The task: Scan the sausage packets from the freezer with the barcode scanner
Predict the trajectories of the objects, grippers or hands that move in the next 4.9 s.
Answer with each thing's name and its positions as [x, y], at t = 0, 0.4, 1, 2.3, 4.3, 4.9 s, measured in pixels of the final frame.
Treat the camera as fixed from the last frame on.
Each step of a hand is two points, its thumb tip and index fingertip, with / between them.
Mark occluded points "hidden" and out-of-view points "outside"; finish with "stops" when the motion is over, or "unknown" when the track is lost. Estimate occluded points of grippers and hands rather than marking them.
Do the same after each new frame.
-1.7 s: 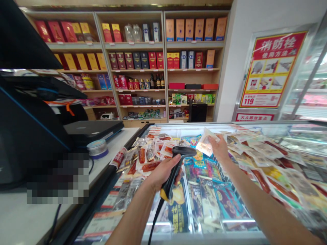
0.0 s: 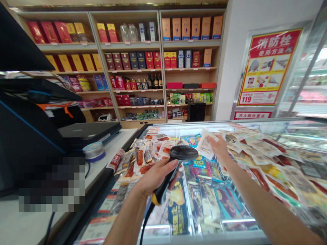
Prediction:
black and yellow barcode scanner: [171, 170] [149, 159] [148, 158] [167, 167] [138, 176] [165, 184]
white-backed sausage packet: [207, 144] [199, 143] [174, 140] [174, 140] hidden hidden
white-backed sausage packet: hidden hidden hidden [202, 132] [185, 148] [185, 148]
left hand: [176, 161]/[178, 172] [156, 147]/[155, 159] [155, 147]/[154, 159] [173, 154]/[175, 168] [146, 163]/[145, 174] [173, 171]/[172, 185]
right hand: [208, 136]/[210, 139] [202, 135]/[203, 133] [175, 135]/[177, 134] [205, 132]/[206, 130] [191, 142]/[195, 140] [219, 152]/[219, 150]

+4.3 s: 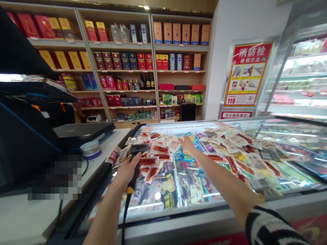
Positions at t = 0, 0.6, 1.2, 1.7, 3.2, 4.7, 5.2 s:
black and yellow barcode scanner: [135, 165] [158, 169] [166, 171] [171, 170] [167, 170] [168, 152] [123, 167]
clear packet of red sausage: hidden [206, 146] [200, 144] [201, 144] [193, 151] [205, 143] [182, 140]
left hand: [142, 154]/[141, 163] [164, 159]/[163, 170] [170, 160]/[173, 172] [174, 158]/[177, 169] [168, 157]/[171, 167] [172, 145]/[173, 155] [128, 153]/[130, 163]
right hand: [180, 138]/[184, 137] [202, 145]/[202, 144] [199, 139]/[200, 141] [202, 140]/[203, 140] [193, 151]/[193, 151] [203, 143]/[202, 142] [186, 138]/[185, 138]

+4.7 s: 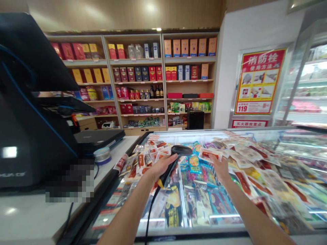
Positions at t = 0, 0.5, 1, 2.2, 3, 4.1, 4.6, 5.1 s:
black and yellow barcode scanner: [172, 163] [128, 175] [127, 183] [161, 184] [170, 184] [155, 176] [121, 188] [144, 187]
clear packet of red sausage: [211, 156] [187, 151] [178, 155] [178, 155] [178, 155] [178, 155] hidden hidden
pale sausage packet: hidden hidden hidden [205, 171] [206, 156] [202, 158] [167, 165] [169, 162]
left hand: [176, 156]/[177, 167] [134, 162]/[135, 172] [134, 170]/[134, 182] [168, 171]/[167, 184] [178, 172]/[178, 183] [161, 166]/[161, 178] [129, 174]/[130, 187] unknown
right hand: [210, 155]/[209, 153] [192, 149]/[191, 148] [196, 153]/[196, 155] [205, 167]/[212, 165] [207, 149]/[206, 147] [205, 150]/[205, 147] [180, 151]/[183, 147] [187, 155]/[189, 150]

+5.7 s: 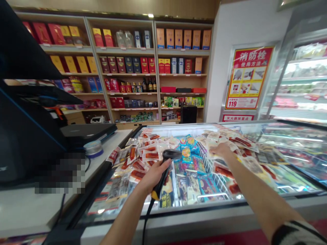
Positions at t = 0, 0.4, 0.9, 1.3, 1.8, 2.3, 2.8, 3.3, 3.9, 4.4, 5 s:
black and yellow barcode scanner: [163, 171] [164, 172] [162, 170] [163, 168] [160, 169] [158, 170] [154, 172] [151, 169] [149, 169] [146, 166] [121, 177]
white-backed sausage packet: [214, 147] [201, 142] [194, 142] [193, 142] [193, 142] [189, 142] [187, 143] [185, 140] [181, 139] [176, 140] [167, 145]
left hand: [171, 160]/[170, 169] [170, 162]/[170, 174] [169, 159]/[171, 170] [169, 158]/[170, 167] [165, 158]/[167, 168] [164, 159]/[166, 170] [160, 160]/[162, 169] [157, 158]/[159, 167] [153, 159]/[156, 166] [149, 156]/[153, 163] [125, 165]/[129, 171]
right hand: [210, 150]/[216, 150] [199, 141]/[200, 138] [192, 140]/[193, 138] unknown

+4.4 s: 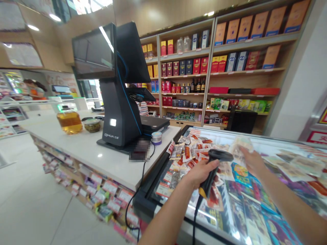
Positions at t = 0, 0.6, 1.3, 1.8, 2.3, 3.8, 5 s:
black and yellow barcode scanner: [212, 170] [185, 170] [181, 170] [184, 169] [199, 174] [222, 183] [213, 174]
white-backed sausage packet: [241, 150] [228, 153] [215, 157] [220, 154] [220, 154] hidden hidden
left hand: [218, 161]/[220, 170] [191, 160]/[191, 167] [185, 159]/[187, 167] [188, 159]/[189, 167] [205, 164]/[205, 172] [236, 178]/[230, 186] [225, 168]/[219, 174]

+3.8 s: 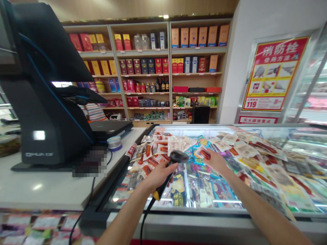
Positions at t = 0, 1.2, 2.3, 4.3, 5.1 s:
black and yellow barcode scanner: [169, 171] [161, 166] [168, 166] [152, 164] [163, 167]
small red sausage packet: [204, 154] [202, 151] [190, 177] stops
small red sausage packet: [244, 178] [244, 178] [235, 177] [190, 152] [188, 158]
left hand: [177, 164]/[176, 172] [169, 158]/[168, 164] [176, 158]/[175, 166] [158, 155]/[159, 162] [171, 158]/[169, 163]
right hand: [205, 158]/[206, 154] [203, 155]/[204, 148] [240, 183]/[231, 174] [192, 148]/[193, 149] [259, 193]/[256, 182]

